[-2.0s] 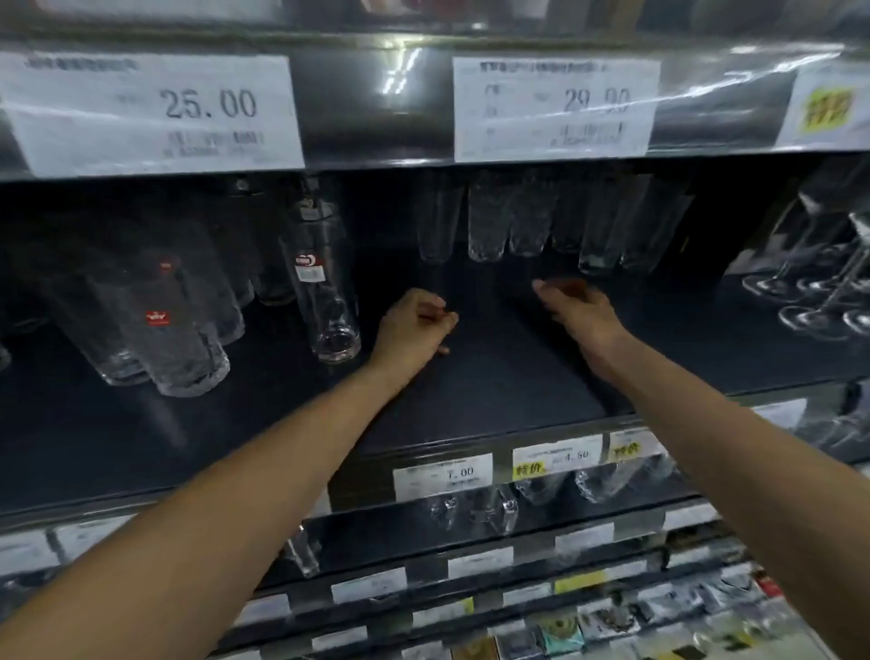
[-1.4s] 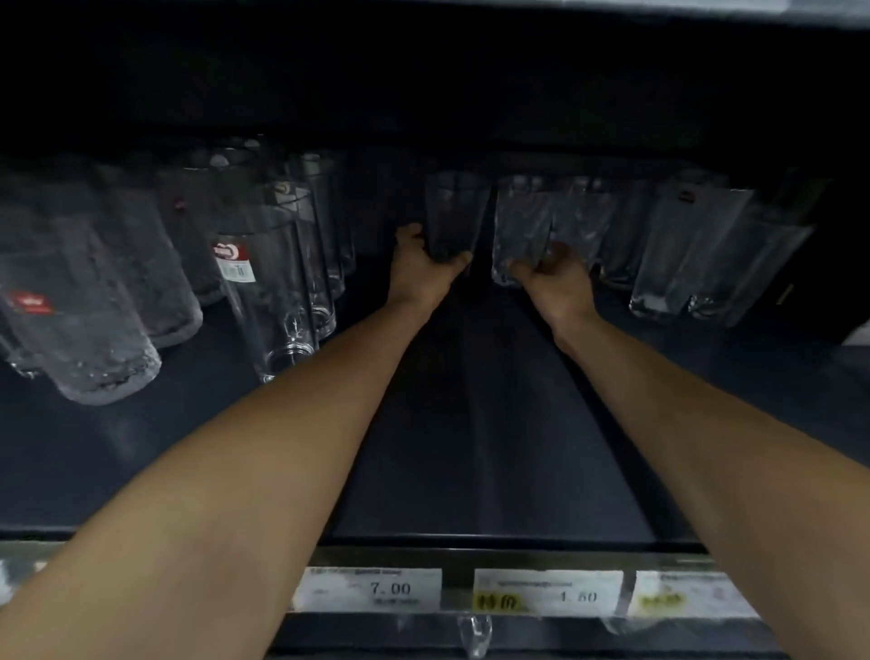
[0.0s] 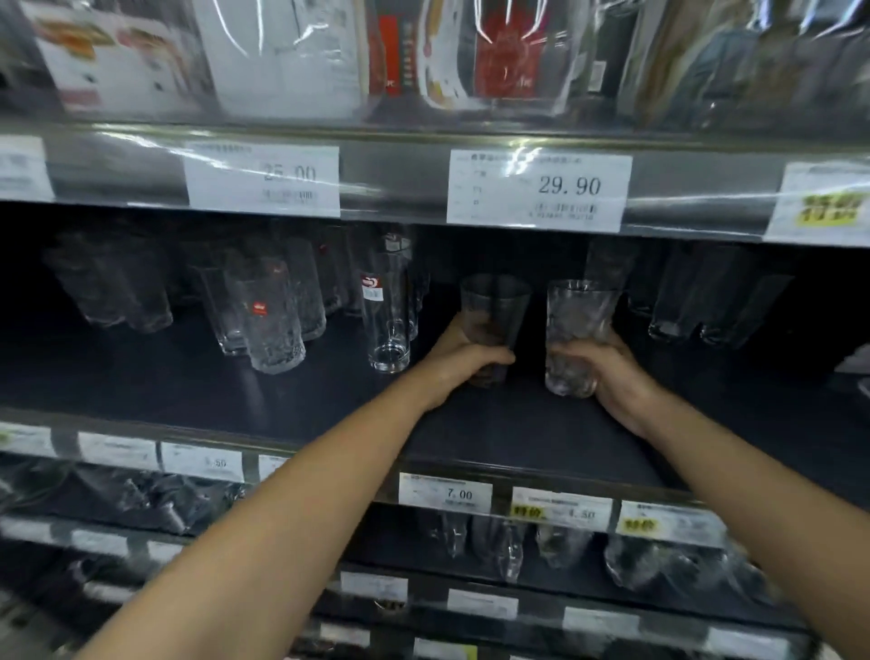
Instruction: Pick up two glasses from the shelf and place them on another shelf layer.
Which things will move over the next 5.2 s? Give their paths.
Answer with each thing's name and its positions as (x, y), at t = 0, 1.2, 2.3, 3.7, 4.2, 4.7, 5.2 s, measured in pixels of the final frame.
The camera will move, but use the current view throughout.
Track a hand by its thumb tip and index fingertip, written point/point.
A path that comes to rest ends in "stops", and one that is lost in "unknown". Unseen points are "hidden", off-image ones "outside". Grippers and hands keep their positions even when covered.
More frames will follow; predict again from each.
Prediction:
dimpled clear glass tumbler: (491, 327) outside outside outside outside outside outside
ice-textured glass tumbler: (578, 337) (50, 479) (1, 350) outside outside outside (4, 274)
left hand: (513, 367)/(502, 342) outside outside outside outside outside outside
right hand: (551, 346)/(553, 333) (11, 474)/(133, 415) outside/(108, 326) outside outside outside/(34, 299) (19, 311)/(58, 311)

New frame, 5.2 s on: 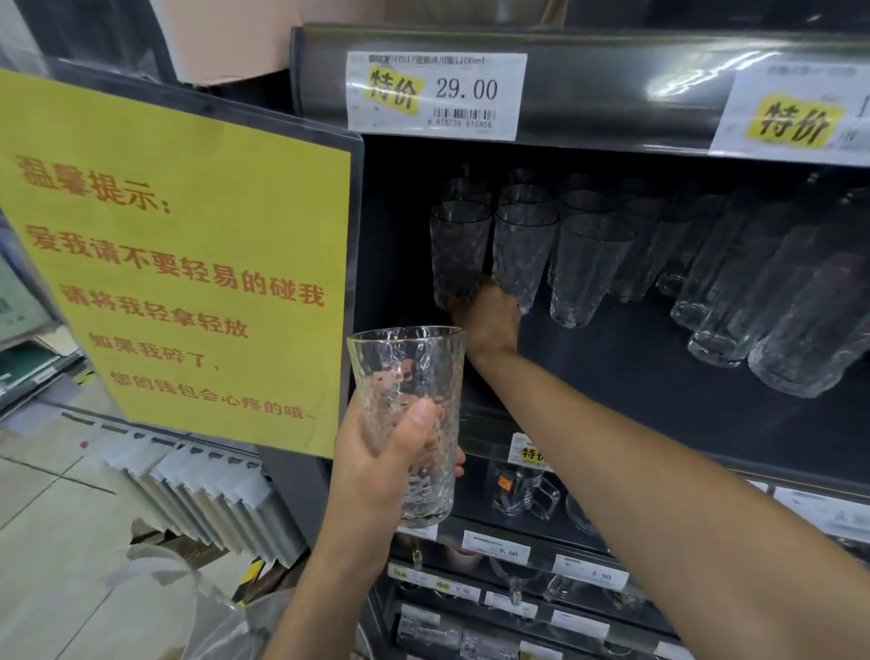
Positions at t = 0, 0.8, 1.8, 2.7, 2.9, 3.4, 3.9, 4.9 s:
dimpled clear glass tumbler: (411, 422) (411, 426) (413, 440) (673, 348) (685, 335) (675, 314) (667, 292) (666, 281)
ice-textured glass tumbler: (461, 253) (459, 251) (460, 251) (481, 255) stops
left hand: (431, 410)/(417, 377) (432, 413)/(427, 387) (435, 423)/(429, 397) (734, 346)/(641, 313) (737, 351)/(654, 307) (704, 334)/(647, 291) (682, 308)/(629, 298) (672, 293)/(629, 295)
right hand: (451, 295)/(471, 295) (462, 291)/(474, 291) (465, 298)/(472, 306) (773, 460)/(746, 408) (744, 472)/(748, 420) (746, 470)/(750, 422) (745, 470)/(749, 418) (745, 471)/(745, 417)

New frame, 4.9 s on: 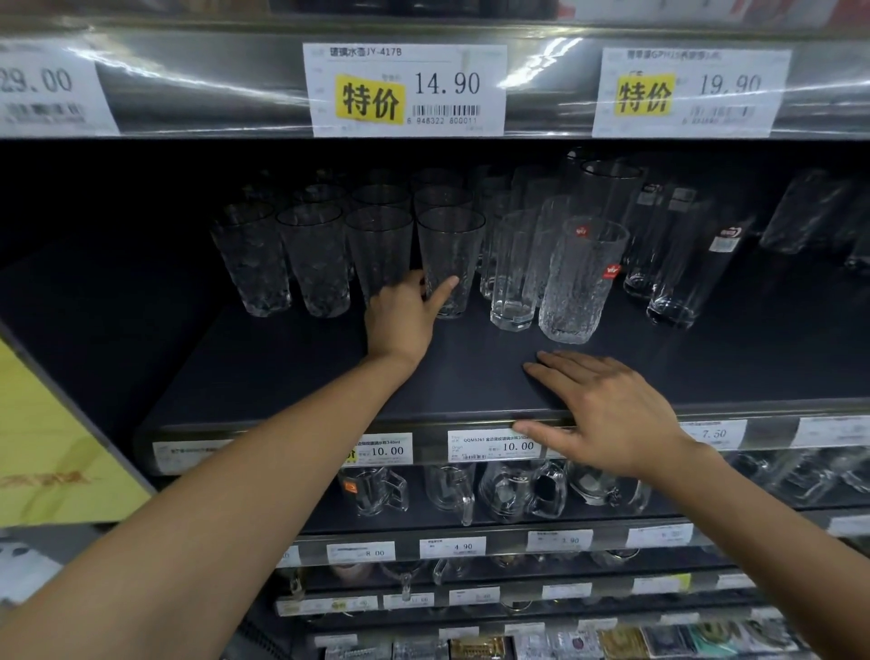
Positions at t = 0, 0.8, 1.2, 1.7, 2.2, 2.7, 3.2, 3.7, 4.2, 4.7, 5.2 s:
left hand: (453, 271)/(428, 278) (453, 327)/(456, 333) (725, 372)/(742, 365) outside outside outside outside outside outside outside outside
right hand: (517, 419)/(532, 371) (555, 388)/(557, 356) outside outside outside outside outside outside outside outside outside

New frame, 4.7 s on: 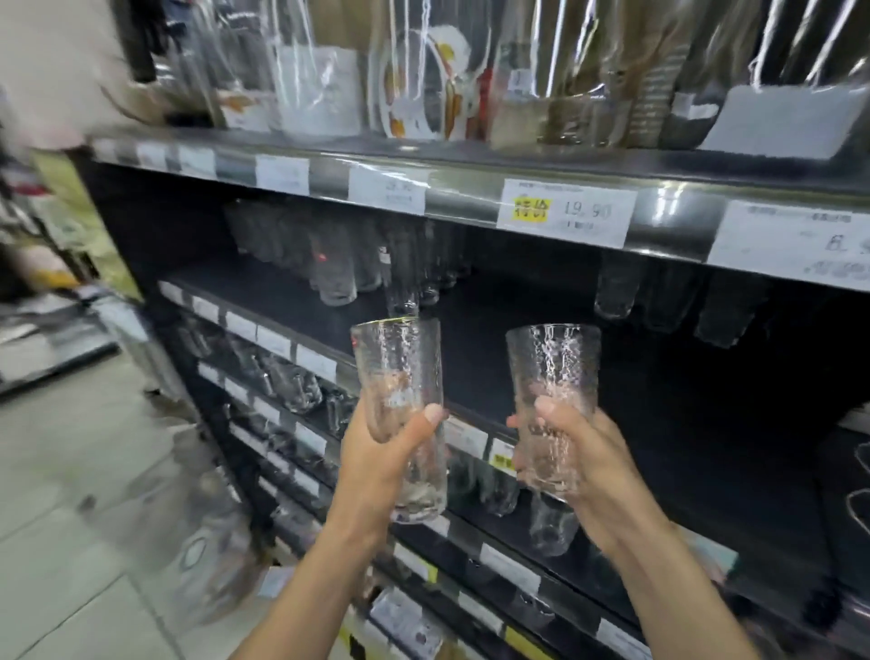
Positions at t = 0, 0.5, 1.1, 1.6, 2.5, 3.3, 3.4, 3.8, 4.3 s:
tall gold-rimmed glass: (404, 416) (132, 437) (12, 372) (93, 308) (167, 258) (191, 243) (192, 244) (190, 246) (197, 248)
dimpled clear glass tumbler: (553, 408) (264, 404) (108, 342) (150, 289) (229, 253) (266, 259) stops
left hand: (452, 413)/(414, 375) (147, 428)/(148, 394) outside/(41, 347) (68, 282)/(100, 279) (148, 240)/(188, 254) (167, 227)/(215, 245) (170, 228)/(213, 245) (177, 236)/(205, 246) (181, 236)/(215, 249)
right hand: (533, 406)/(518, 398) (224, 411)/(268, 392) (64, 334)/(139, 344) (112, 277)/(182, 297) (213, 262)/(241, 251) (245, 267)/(287, 259) (245, 266)/(282, 258) (250, 267)/(288, 262) (253, 269)/(280, 262)

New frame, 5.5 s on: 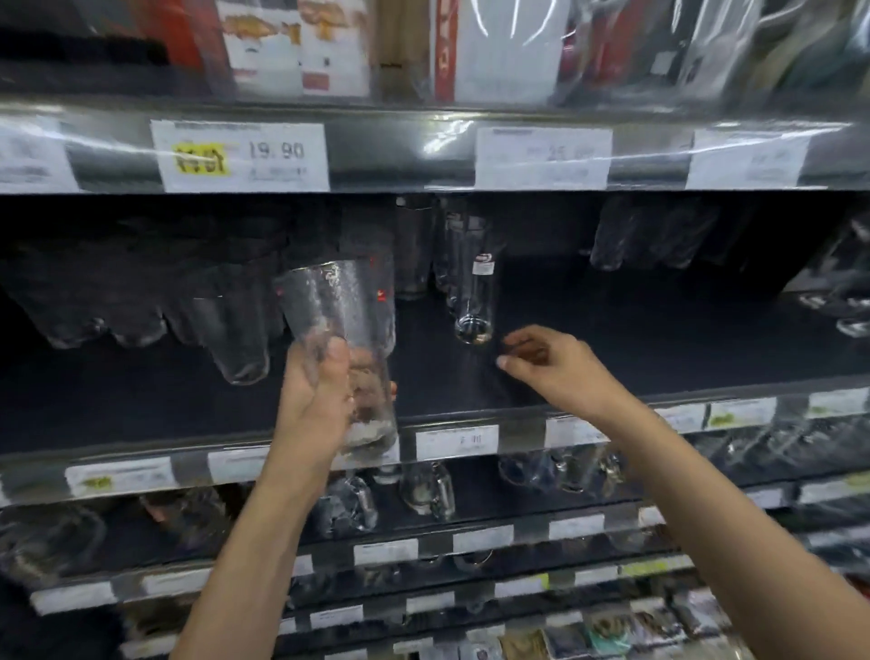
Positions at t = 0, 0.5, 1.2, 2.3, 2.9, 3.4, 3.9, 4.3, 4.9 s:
tall gold-rimmed glass: (343, 354) (440, 321) (440, 309) (422, 267) stops
left hand: (348, 332)/(349, 333) (478, 323)/(415, 307) (464, 326)/(410, 327) (433, 293)/(413, 309) (431, 292)/(413, 307) (428, 297)/(410, 311) (433, 329)/(432, 333) (562, 323)/(567, 329) (629, 277)/(611, 276)
right hand: (495, 362)/(501, 348) (522, 359)/(524, 330) (519, 358)/(520, 330) (519, 360)/(520, 330) (519, 359)/(520, 330) (519, 360)/(520, 331) (517, 359)/(519, 329) (610, 313)/(606, 310) (718, 283)/(718, 291)

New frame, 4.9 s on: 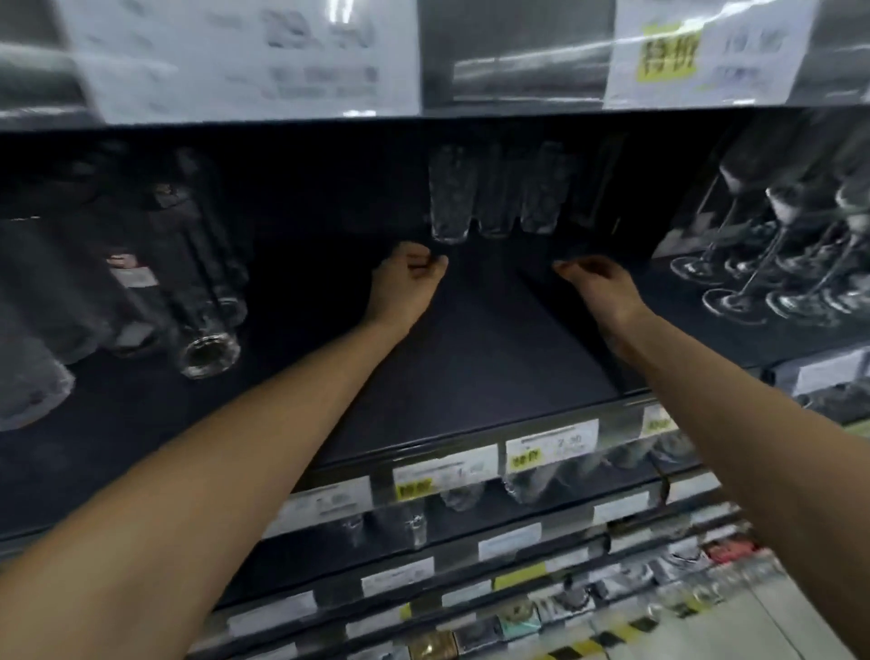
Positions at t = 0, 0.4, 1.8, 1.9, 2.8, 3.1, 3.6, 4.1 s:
ice-textured glass tumbler: (453, 195) (453, 195) (439, 209) (441, 218) (213, 380) outside hidden hidden
dimpled clear glass tumbler: (499, 192) (499, 192) (511, 205) (512, 214) (485, 336) (104, 555) hidden outside
left hand: (443, 257)/(429, 256) (463, 214)/(432, 209) (467, 228)/(436, 213) (475, 236)/(434, 223) (258, 349)/(268, 329) unknown
right hand: (552, 260)/(559, 268) (549, 220)/(570, 206) (486, 224)/(515, 203) (489, 231)/(508, 213) (437, 349)/(450, 311) outside/(55, 523) unknown

